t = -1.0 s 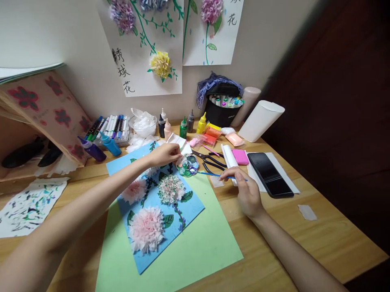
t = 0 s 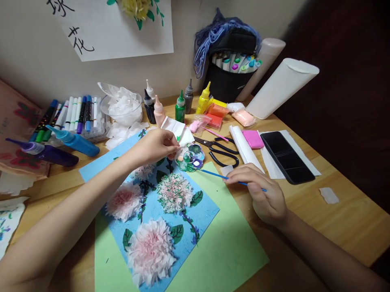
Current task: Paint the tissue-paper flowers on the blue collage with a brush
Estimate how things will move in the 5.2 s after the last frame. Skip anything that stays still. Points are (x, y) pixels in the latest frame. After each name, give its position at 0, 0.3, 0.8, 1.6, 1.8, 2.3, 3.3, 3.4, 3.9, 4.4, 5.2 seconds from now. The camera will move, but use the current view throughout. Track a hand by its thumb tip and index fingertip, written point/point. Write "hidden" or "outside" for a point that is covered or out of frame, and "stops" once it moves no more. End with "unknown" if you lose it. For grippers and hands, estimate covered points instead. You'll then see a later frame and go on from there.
thin blue paintbrush: (230, 178) (232, 178) (235, 181) (239, 176) (242, 175) (242, 176) (238, 182) (242, 181) (242, 185) (239, 184) (241, 177)
right hand: (250, 185)/(229, 186) (258, 179)/(233, 183) (266, 174)/(240, 186) (288, 173)/(253, 182) (272, 173)/(243, 180) (269, 173)/(243, 181) (267, 169)/(248, 185) (268, 169)/(249, 185) (266, 171)/(248, 189) (264, 171)/(247, 187) (265, 173)/(248, 180)

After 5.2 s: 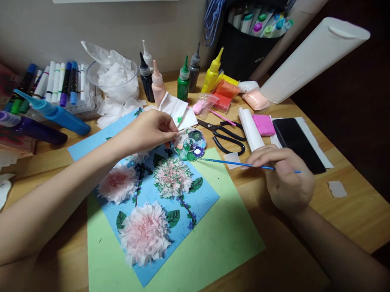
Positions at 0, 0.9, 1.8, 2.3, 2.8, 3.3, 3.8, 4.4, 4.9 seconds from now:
thin blue paintbrush: (249, 165) (256, 182) (254, 183) (261, 182) (257, 183) (259, 178) (248, 164) (251, 160) (247, 175)
right hand: (278, 161)/(257, 168) (296, 179)/(260, 186) (290, 180)/(257, 188) (294, 176)/(263, 188) (294, 179)/(262, 190) (301, 165)/(265, 177) (278, 164)/(248, 169) (290, 152)/(259, 162) (287, 163)/(255, 177)

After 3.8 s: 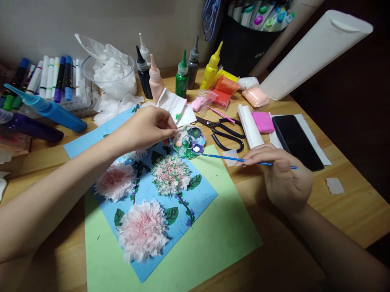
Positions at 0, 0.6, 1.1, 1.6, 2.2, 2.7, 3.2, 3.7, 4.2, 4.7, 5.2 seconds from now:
thin blue paintbrush: (246, 161) (249, 157) (245, 171) (250, 168) (243, 161) (240, 156) (238, 155) (235, 151) (236, 157) (240, 158) (238, 159)
left hand: (178, 134)/(175, 136) (178, 135)/(175, 136) (178, 134)/(174, 136) (177, 133)/(175, 136) (176, 134)/(177, 135) (158, 121)/(163, 123) unknown
right hand: (276, 160)/(246, 165) (289, 148)/(257, 159) (286, 159)/(253, 173) (307, 156)/(267, 169) (279, 156)/(248, 163) (272, 152)/(245, 157) (268, 149)/(240, 157) (267, 141)/(243, 149) (266, 151)/(240, 157) (267, 155)/(239, 159) (259, 158)/(236, 163)

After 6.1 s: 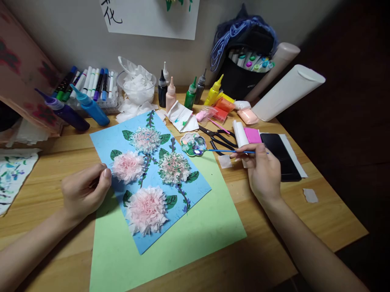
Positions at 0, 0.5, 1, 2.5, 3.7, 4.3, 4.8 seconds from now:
thin blue paintbrush: (234, 152) (231, 173) (235, 178) (238, 190) (243, 190) (228, 161) (244, 179)
right hand: (262, 144)/(241, 150) (257, 162)/(238, 176) (261, 173)/(238, 182) (261, 197)/(236, 196) (265, 196)/(237, 193) (240, 160)/(227, 166) (281, 174)/(249, 184)

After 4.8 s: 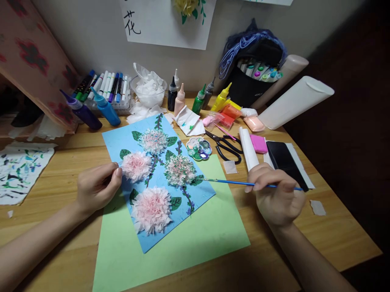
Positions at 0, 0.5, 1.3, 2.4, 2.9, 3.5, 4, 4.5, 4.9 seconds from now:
thin blue paintbrush: (250, 184) (240, 185) (241, 182) (234, 162) (235, 159) (235, 160) (234, 158) (236, 161) (235, 162)
right hand: (288, 182)/(255, 189) (265, 184)/(240, 191) (265, 180)/(243, 188) (251, 155)/(234, 164) (257, 150)/(241, 159) (253, 153)/(237, 161) (255, 150)/(240, 158) (259, 153)/(239, 163) (252, 155)/(235, 164)

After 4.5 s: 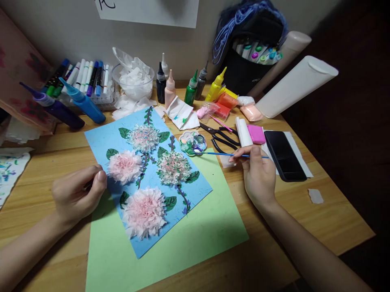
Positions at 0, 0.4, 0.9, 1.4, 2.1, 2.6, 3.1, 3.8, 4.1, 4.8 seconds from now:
right hand: (257, 146)/(237, 157) (250, 148)/(232, 159) (250, 147)/(232, 158) (249, 142)/(234, 152) (249, 149)/(231, 158) (251, 148)/(232, 157) (251, 145)/(234, 154) (249, 149)/(232, 158) (253, 149)/(233, 158) (247, 146)/(229, 157)

